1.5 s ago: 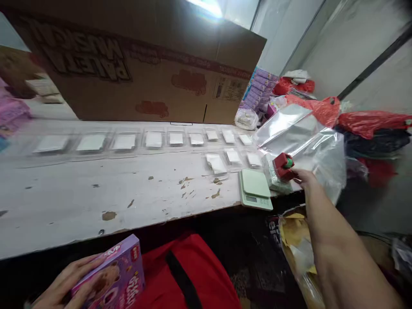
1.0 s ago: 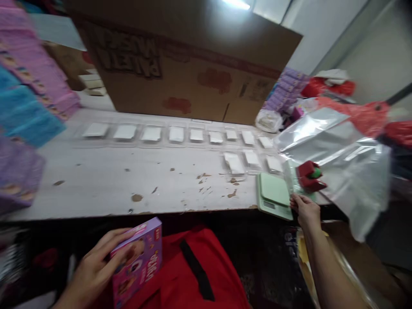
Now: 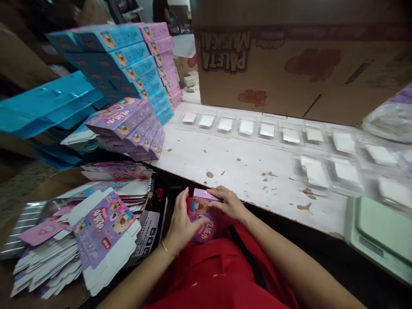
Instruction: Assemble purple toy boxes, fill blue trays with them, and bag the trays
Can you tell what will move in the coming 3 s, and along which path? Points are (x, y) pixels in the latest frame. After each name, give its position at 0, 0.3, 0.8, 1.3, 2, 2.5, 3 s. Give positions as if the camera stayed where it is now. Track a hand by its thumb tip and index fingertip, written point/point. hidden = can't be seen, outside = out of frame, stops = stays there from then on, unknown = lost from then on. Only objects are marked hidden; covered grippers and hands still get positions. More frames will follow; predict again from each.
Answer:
purple toy box: (202, 215) (152, 154) (105, 108) stops
purple toy box: (104, 230) (104, 230) (104, 230) (87, 239) (201, 226) (184, 222) (185, 229)
left hand: (208, 217)/(194, 191) (160, 179)/(139, 143) (85, 120)/(63, 110) (62, 242)/(58, 243) (204, 245)/(204, 211) (175, 207)/(182, 203) (169, 202)/(181, 195)
right hand: (209, 203)/(206, 191) (214, 184)/(212, 170) (237, 214)/(233, 210) (227, 218)/(223, 213) (206, 238)/(205, 246) (198, 205)/(198, 203) (194, 190)/(193, 195)

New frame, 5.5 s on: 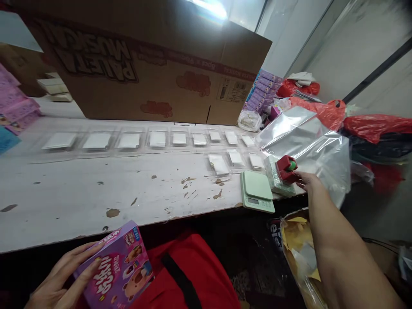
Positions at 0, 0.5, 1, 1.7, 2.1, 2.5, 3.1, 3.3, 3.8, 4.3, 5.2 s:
purple toy box: hidden hidden (105, 292) (104, 303) (72, 288) (107, 301) (102, 268) (102, 262) (113, 277) outside outside
clear plastic tray with white sheets: (218, 165) (218, 165) (218, 165) (218, 165) (218, 165) (218, 165) (212, 171) (197, 191) (159, 247) hidden hidden

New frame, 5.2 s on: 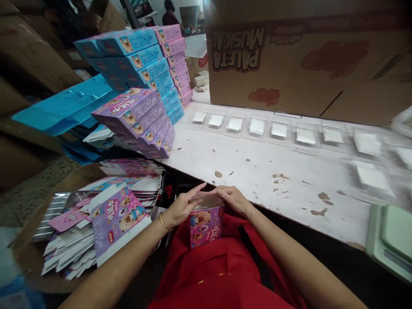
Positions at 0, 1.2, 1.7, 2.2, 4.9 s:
purple toy box: (206, 223) hidden hidden (215, 220) (106, 97)
right hand: (217, 192)/(209, 194) outside outside (313, 226)/(308, 221) unknown

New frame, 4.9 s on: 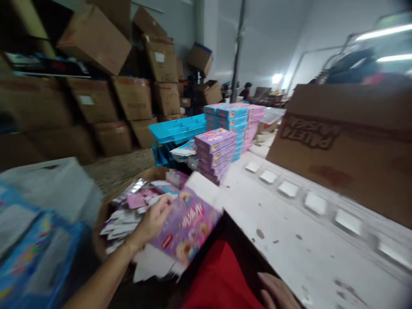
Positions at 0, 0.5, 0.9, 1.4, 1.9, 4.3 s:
purple toy box: (185, 226) (203, 240) (218, 252) (237, 267) (246, 271) (271, 282)

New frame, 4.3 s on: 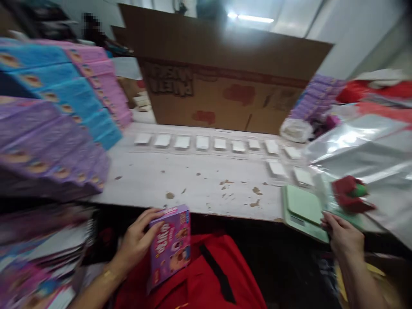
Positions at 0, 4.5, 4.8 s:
purple toy box: (171, 245) hidden (123, 225)
clear plastic tray with white sheets: (277, 169) hidden (202, 195)

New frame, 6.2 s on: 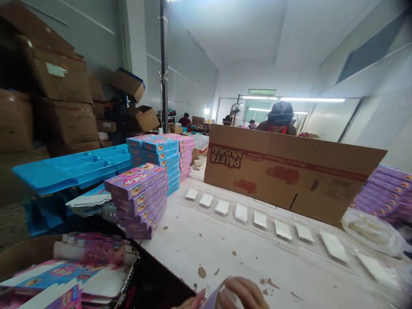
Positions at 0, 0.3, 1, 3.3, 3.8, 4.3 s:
purple toy box: (216, 298) (204, 308) outside hidden outside outside

